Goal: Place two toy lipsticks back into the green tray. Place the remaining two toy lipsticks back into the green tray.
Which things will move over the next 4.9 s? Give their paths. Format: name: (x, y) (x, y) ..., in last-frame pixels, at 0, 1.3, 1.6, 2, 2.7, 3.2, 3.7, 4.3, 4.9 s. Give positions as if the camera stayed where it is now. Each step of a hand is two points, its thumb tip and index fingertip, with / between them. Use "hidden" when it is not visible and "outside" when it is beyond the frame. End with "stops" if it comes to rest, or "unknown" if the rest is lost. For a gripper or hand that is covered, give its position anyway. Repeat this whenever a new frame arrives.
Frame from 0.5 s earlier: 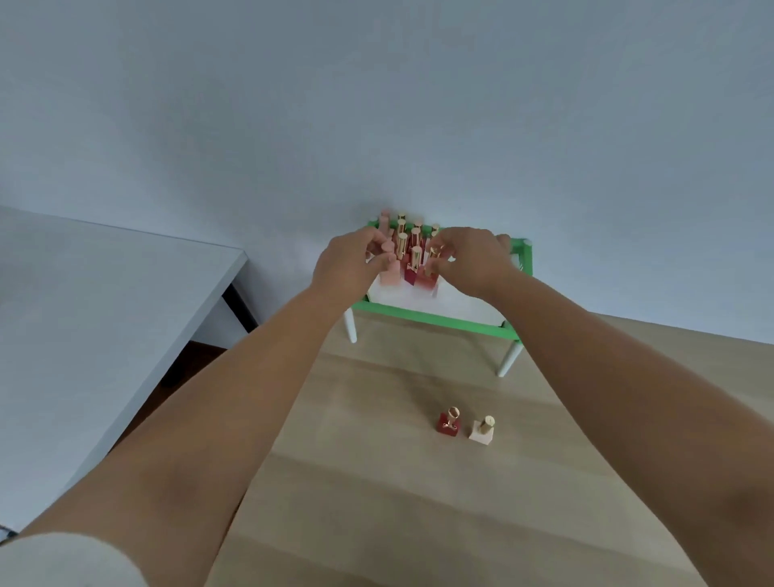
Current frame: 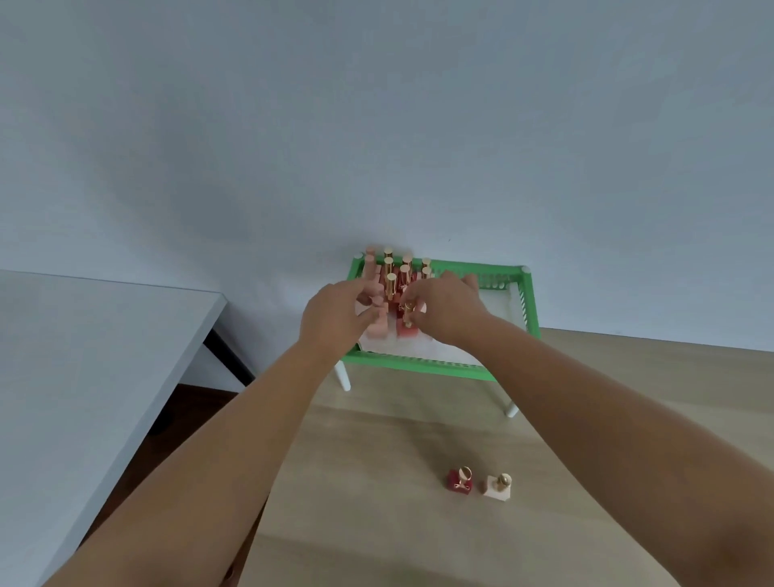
pale pink toy lipstick: (379, 321) (367, 303) (366, 300) stops
coral toy lipstick with gold cap: (408, 322) (387, 306) (387, 303) (386, 299) stops
left hand: (380, 311)/(381, 290) (369, 313)/(366, 283) (368, 310)/(368, 280) (365, 300)/(365, 279) (367, 308)/(358, 282) (365, 307)/(358, 286) (366, 307)/(356, 285) (448, 461)/(452, 432) (464, 485)/(468, 467)
right hand: (409, 308)/(401, 302) (389, 295)/(381, 280) (392, 294)/(381, 285) (390, 283)/(377, 279) (392, 300)/(390, 258) (392, 306)/(399, 271) (381, 303)/(401, 266) (517, 472)/(510, 456) (505, 491)/(499, 477)

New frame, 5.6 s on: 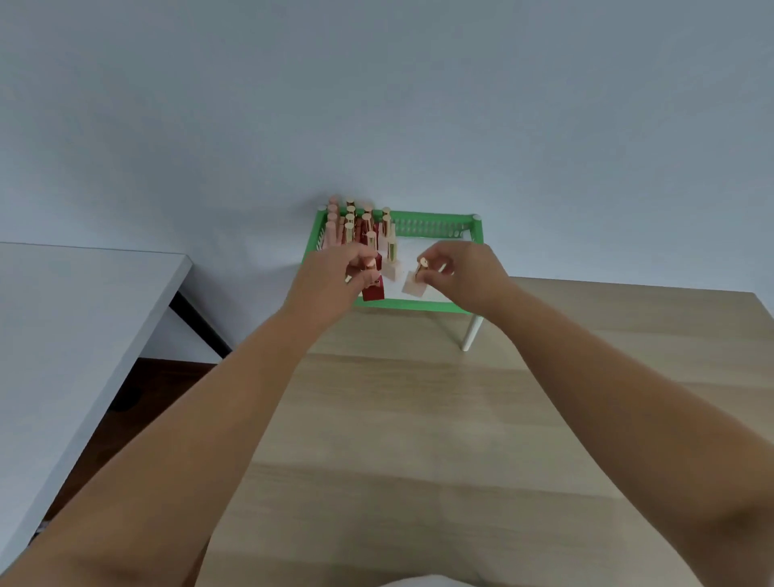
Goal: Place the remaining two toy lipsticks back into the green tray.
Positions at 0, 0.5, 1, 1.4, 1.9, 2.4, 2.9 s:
dark red toy lipstick with gold cap: (373, 284) (364, 268) (366, 263) (368, 265) (373, 261) stops
cream toy lipstick with gold cap: (416, 281) (383, 272) (383, 268) (385, 268) (388, 259) (385, 252) (385, 252)
left hand: (374, 275)/(376, 256) (362, 260)/(365, 245) (367, 252)/(368, 232) (363, 282)/(374, 224) (367, 271)/(368, 225) (363, 259)/(365, 216) (363, 259)/(364, 217)
right hand: (420, 274)/(420, 265) (382, 263)/(383, 256) (382, 260)/(382, 242) (383, 282)/(398, 252) (389, 267)/(388, 247) (388, 261)/(386, 248) (384, 264)/(385, 252)

